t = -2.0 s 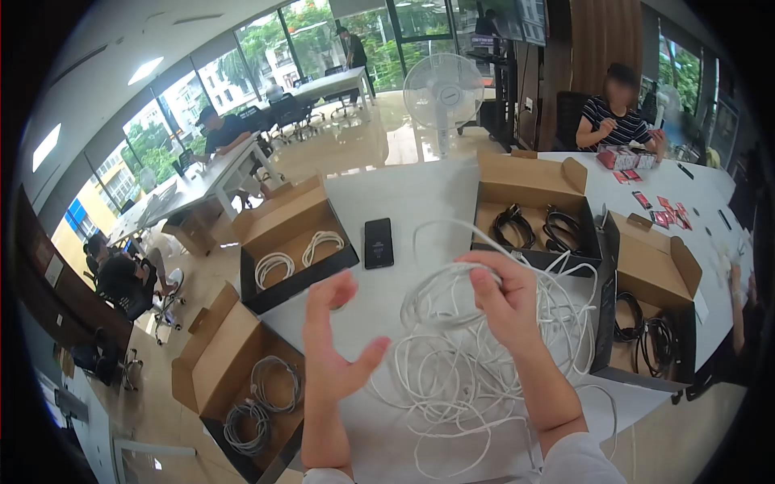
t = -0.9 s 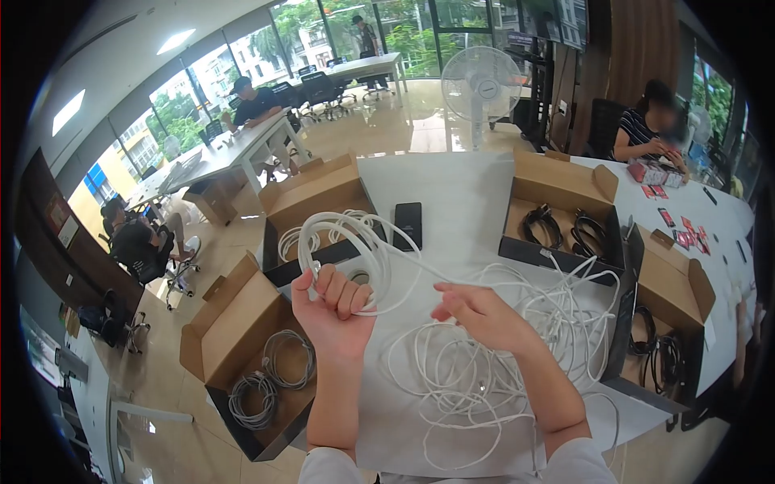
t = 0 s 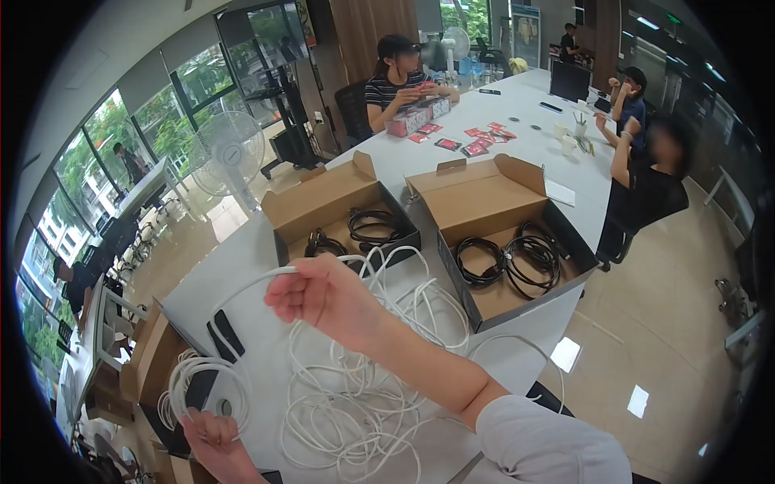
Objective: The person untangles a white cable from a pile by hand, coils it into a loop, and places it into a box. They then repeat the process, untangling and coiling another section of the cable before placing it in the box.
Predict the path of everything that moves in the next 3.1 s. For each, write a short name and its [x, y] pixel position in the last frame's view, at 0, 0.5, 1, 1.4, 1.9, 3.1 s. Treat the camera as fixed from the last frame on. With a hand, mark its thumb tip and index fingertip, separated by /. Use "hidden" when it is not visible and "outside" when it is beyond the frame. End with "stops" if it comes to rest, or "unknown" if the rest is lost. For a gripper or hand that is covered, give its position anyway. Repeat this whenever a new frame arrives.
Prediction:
white coiled cable: [208, 394] [236, 383] [207, 390] [244, 399] [262, 389] [241, 409]
left hand: [183, 416]/[200, 429] [225, 397]/[243, 397] [174, 408]/[195, 415] [206, 410]/[235, 417] [252, 437]/[244, 419] [226, 445]/[242, 445]
right hand: [303, 263]/[278, 287] [266, 402]/[250, 408] [273, 417]/[259, 405] [236, 343]/[228, 353] [242, 348]/[232, 337] [232, 357]/[276, 386]

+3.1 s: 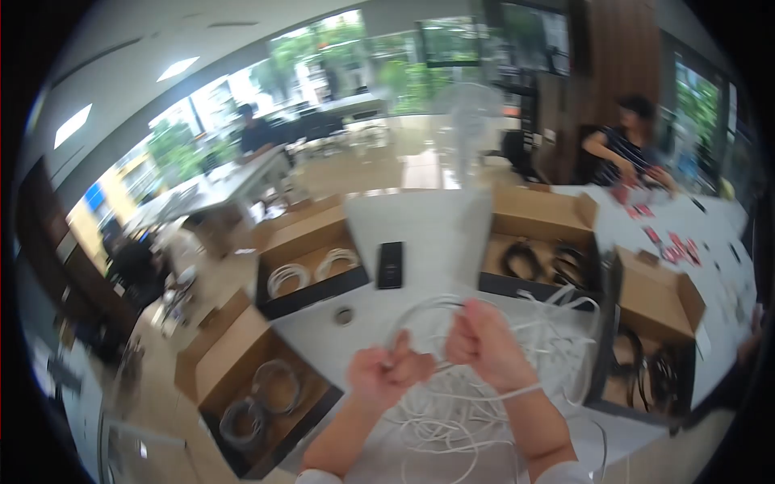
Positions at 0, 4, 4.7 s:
white coiled cable: [434, 335] hidden [449, 372]

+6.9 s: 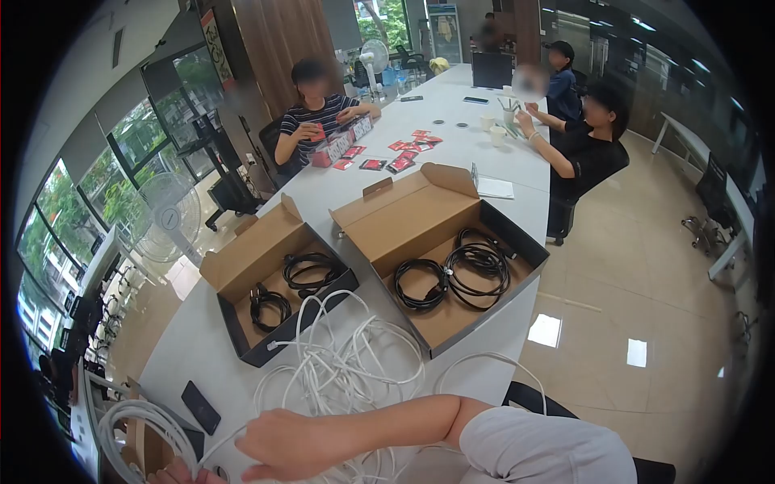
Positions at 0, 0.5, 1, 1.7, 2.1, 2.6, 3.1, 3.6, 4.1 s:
white coiled cable: [148, 445] [195, 405] [242, 393] [179, 399] [180, 403] [160, 414] [169, 411] [189, 398] [180, 396]
left hand: outside [201, 449]/[186, 428] [271, 416]/[261, 415] [211, 431]/[217, 404] [173, 441]/[184, 422] [162, 443]/[161, 432] [194, 437]/[176, 415] [225, 430]/[198, 416] [173, 424]/[184, 398]
right hand: [270, 474]/[250, 443] [214, 366]/[205, 354] [229, 328]/[235, 328] outside/[171, 409] [218, 475]/[188, 445] [223, 457]/[208, 435] [233, 449]/[186, 401] [232, 425]/[200, 408] [206, 422]/[216, 421]

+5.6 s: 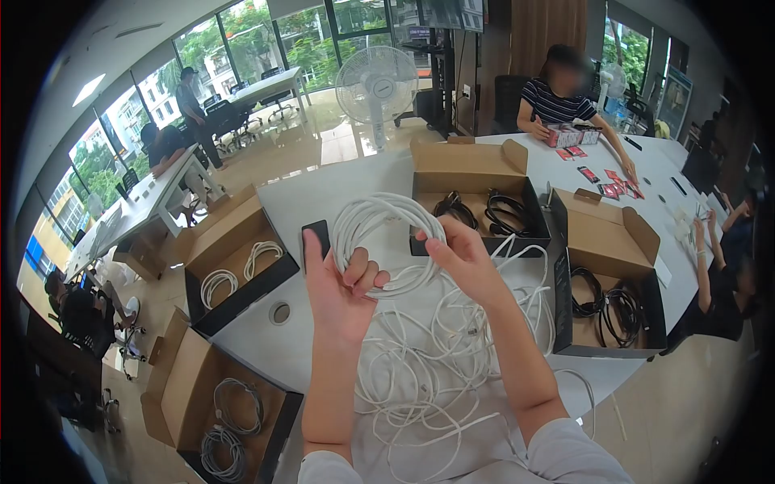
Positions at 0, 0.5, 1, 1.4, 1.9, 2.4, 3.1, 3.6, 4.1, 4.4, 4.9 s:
white coiled cable: [387, 244] [403, 249] [432, 260] [426, 258] [410, 261] [432, 269] [448, 266] [348, 304] [291, 282] [228, 258] [246, 255]
left hand: [325, 232]/[348, 248] [353, 240]/[358, 214] [424, 261]/[415, 225] [386, 258]/[391, 220] [342, 250]/[369, 215] [390, 291]/[389, 232] [453, 293]/[420, 239] [306, 306]/[316, 275] [313, 350]/[311, 340] [313, 353]/[315, 346] [307, 347]/[309, 341]
right hand: [426, 243]/[422, 238] [426, 250]/[447, 248] [444, 242]/[457, 215] [467, 250]/[459, 216] [445, 257]/[441, 232] [445, 237]/[456, 217] [425, 260]/[425, 251] [390, 299]/[376, 276] [318, 278]/[307, 248] [239, 249]/[235, 231] [253, 244]/[260, 238]

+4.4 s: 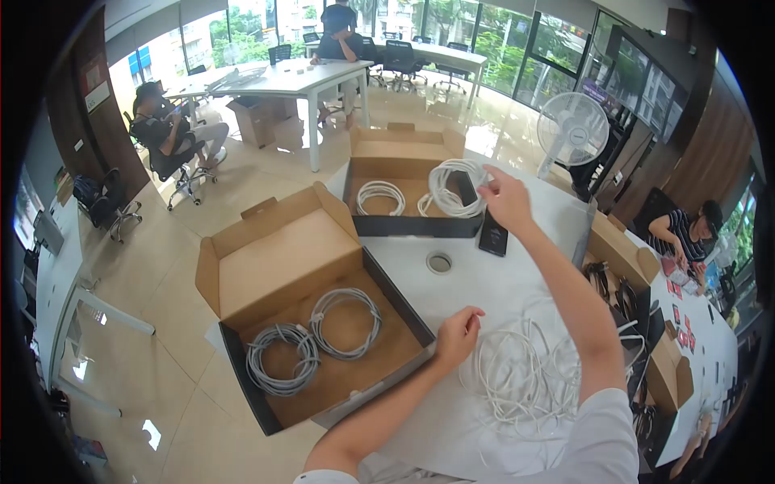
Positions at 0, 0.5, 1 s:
white coiled cable: [459, 189] [421, 190] [422, 187]
right hand: [480, 190]/[483, 173] [438, 186]/[446, 186] [440, 180]/[450, 179]

